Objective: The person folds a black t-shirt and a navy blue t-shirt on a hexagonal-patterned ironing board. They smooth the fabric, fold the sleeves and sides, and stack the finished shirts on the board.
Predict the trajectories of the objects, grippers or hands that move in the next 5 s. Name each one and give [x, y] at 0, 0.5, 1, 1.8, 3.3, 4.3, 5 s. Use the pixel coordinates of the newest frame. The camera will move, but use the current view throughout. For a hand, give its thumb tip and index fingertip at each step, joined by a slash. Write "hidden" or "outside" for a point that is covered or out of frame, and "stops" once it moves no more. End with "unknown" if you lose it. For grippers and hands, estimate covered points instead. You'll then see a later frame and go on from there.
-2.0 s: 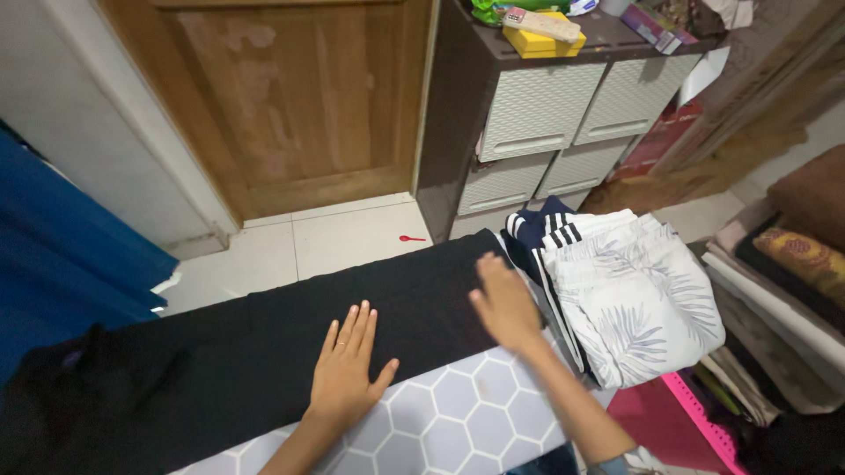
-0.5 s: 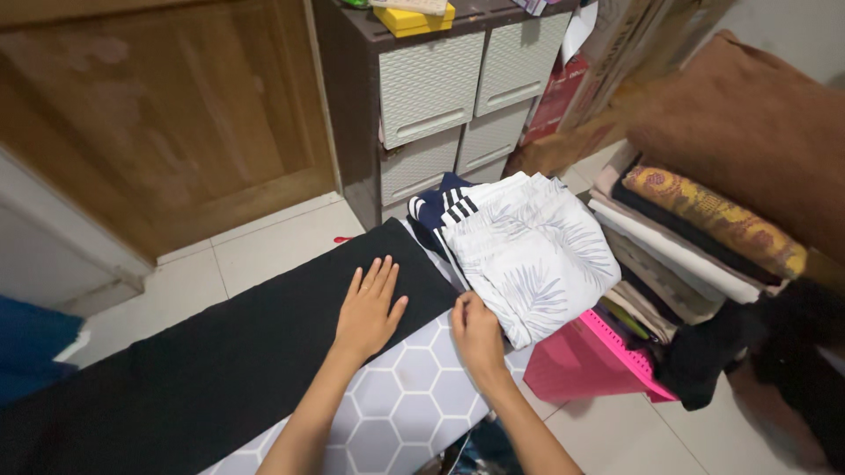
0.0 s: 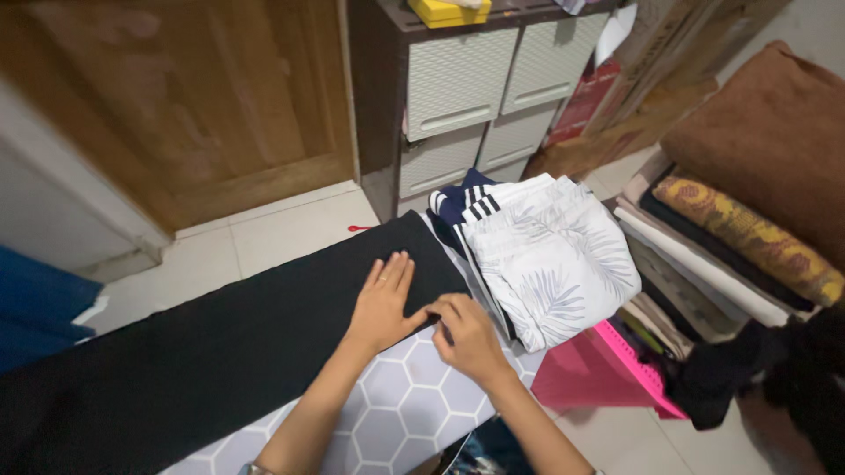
black t-shirt: [224, 356] [170, 388] [196, 379] [220, 381] [200, 394] [240, 399] [199, 397]
left hand: [428, 311]/[408, 262] [180, 445]/[196, 400] outside outside outside outside outside
right hand: [441, 326]/[435, 311] [420, 326]/[407, 317] [434, 321]/[427, 320] [464, 343]/[456, 332] [474, 335]/[464, 332] outside outside

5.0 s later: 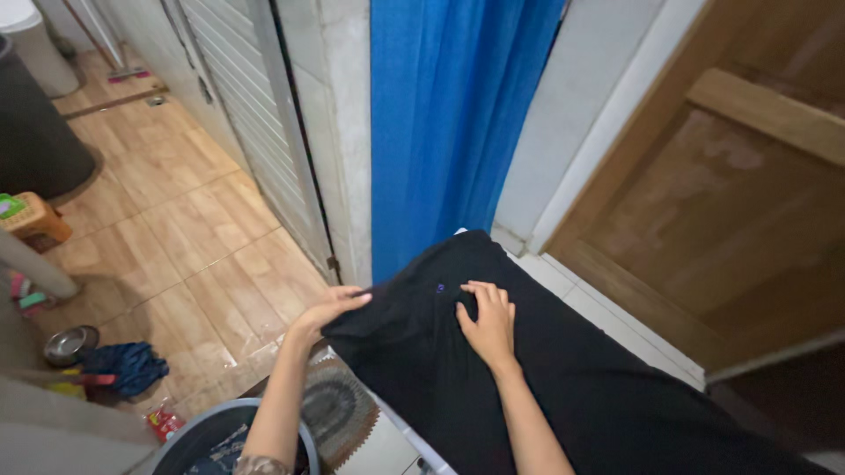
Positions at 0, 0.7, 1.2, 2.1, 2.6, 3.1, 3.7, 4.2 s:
black t-shirt: [568, 396] [575, 416] [575, 419] [592, 423] [616, 443] [610, 440] [585, 412] [587, 402]
left hand: [365, 297]/[370, 299] [341, 331]/[339, 321] [340, 312]/[340, 318] [426, 331]/[424, 301] [442, 296]/[456, 283] [465, 267]/[466, 260] [445, 251]/[444, 243] [356, 278]/[378, 286]
right hand: [460, 307]/[465, 289] [438, 310]/[438, 293] [445, 300]/[450, 270] [463, 330]/[472, 324] [502, 342]/[511, 328] [506, 362]/[505, 335] [466, 314]/[495, 299] [419, 379]/[394, 337]

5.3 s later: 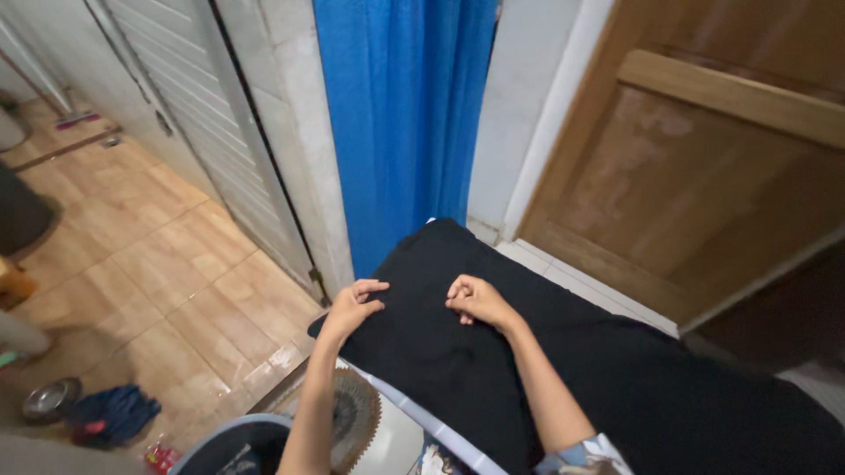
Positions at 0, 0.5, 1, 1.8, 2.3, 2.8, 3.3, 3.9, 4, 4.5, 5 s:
black t-shirt: [568, 376] [577, 373] [555, 371] [561, 356] [554, 360] [550, 352] [558, 351] [548, 366] [548, 374] [535, 353] [546, 350]
left hand: [381, 308]/[386, 287] [370, 311]/[387, 282] [411, 341]/[404, 304] [336, 298]/[326, 300] [454, 281]/[452, 251] [400, 231]/[385, 236] [414, 233]/[413, 229] [484, 273]/[484, 247] [503, 269]/[501, 247] [521, 269]/[503, 269] [574, 304]/[553, 312]
right hand: [447, 303]/[451, 300] [449, 362]/[439, 356] [405, 365]/[409, 320] [417, 360]/[415, 325] [474, 319]/[479, 287] [465, 318]/[469, 287] [463, 313]/[470, 283] [690, 397]/[710, 370] [732, 402]/[763, 382] [757, 377]/[784, 408] [801, 368]/[788, 376]

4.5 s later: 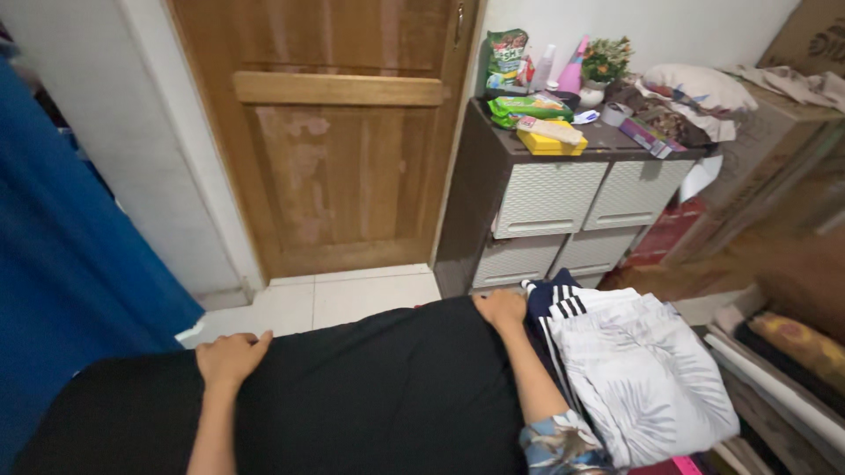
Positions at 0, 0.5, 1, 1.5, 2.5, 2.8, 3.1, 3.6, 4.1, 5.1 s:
black t-shirt: [330, 402] [338, 391] [342, 384] [343, 382] [337, 428] [322, 470] outside [301, 466] [345, 464] outside
left hand: [268, 336]/[253, 346] [338, 330]/[329, 347] [314, 303]/[297, 320] [318, 305]/[302, 320] [233, 338]/[237, 329] [239, 460]/[248, 450] [227, 470]/[235, 462] [393, 413]/[386, 384] [363, 416]/[340, 374] outside/[139, 460]
right hand: [475, 293]/[498, 301] [488, 272]/[487, 280] [512, 279]/[512, 282] [493, 280]/[505, 282] [539, 280]/[542, 279] [584, 422]/[577, 415] [593, 437]/[585, 435] [439, 423]/[431, 390] [514, 381]/[532, 350] [241, 415]/[287, 351]

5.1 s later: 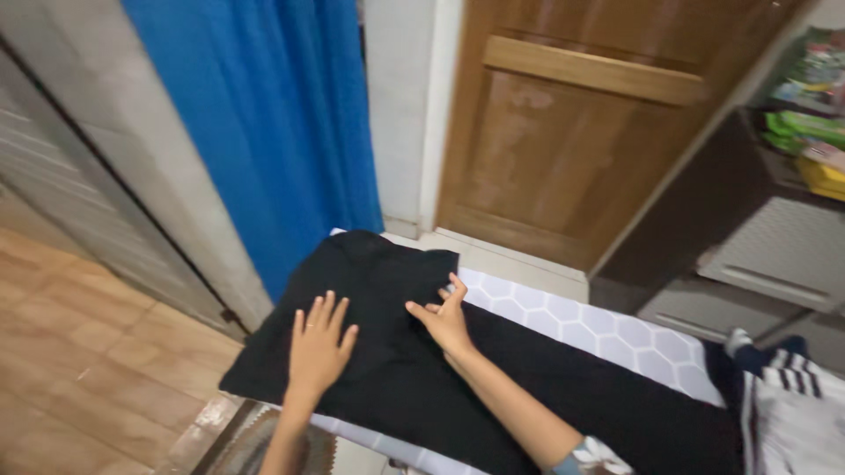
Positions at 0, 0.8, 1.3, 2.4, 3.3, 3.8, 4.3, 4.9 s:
black t-shirt: [449, 383] [432, 372] [466, 382] [470, 379] [456, 382] [447, 379] [443, 372] [468, 377]
left hand: [355, 329]/[344, 299] [322, 262]/[308, 254] [287, 272]/[301, 260] [300, 275]/[288, 254] [369, 371]/[372, 365] [540, 393]/[535, 348] [522, 382]/[505, 328] [427, 324]/[402, 286]
right hand: [409, 305]/[454, 274] [427, 402]/[405, 341] [551, 405]/[541, 396] [556, 425]/[547, 404] outside [540, 402]/[556, 361] [688, 426]/[721, 405] [680, 414]/[710, 392]

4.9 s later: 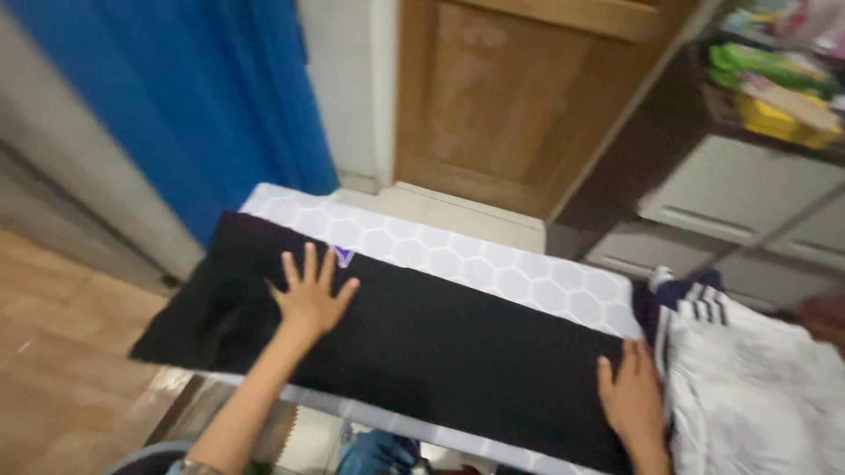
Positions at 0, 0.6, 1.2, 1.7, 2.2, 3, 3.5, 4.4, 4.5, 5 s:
black t-shirt: [403, 336] [399, 341] [377, 335] [368, 336] [368, 345] [394, 347] [400, 347] [395, 332] [395, 334] [386, 343]
left hand: [360, 286]/[333, 249] [291, 235]/[251, 217] [207, 306]/[195, 290] [205, 360]/[184, 347] [167, 317]/[157, 310] [231, 250]/[219, 255] [255, 277]/[261, 259] [278, 291]/[240, 250] [274, 289]/[237, 247] [329, 271]/[314, 240]
right hand: [602, 357]/[631, 336] [316, 294]/[308, 267] [309, 285]/[301, 258] [273, 363]/[256, 342] [312, 319]/[313, 311] [343, 277]/[356, 259] [340, 280]/[350, 267] [337, 288]/[346, 254] [335, 285]/[346, 252] [324, 291]/[328, 249]

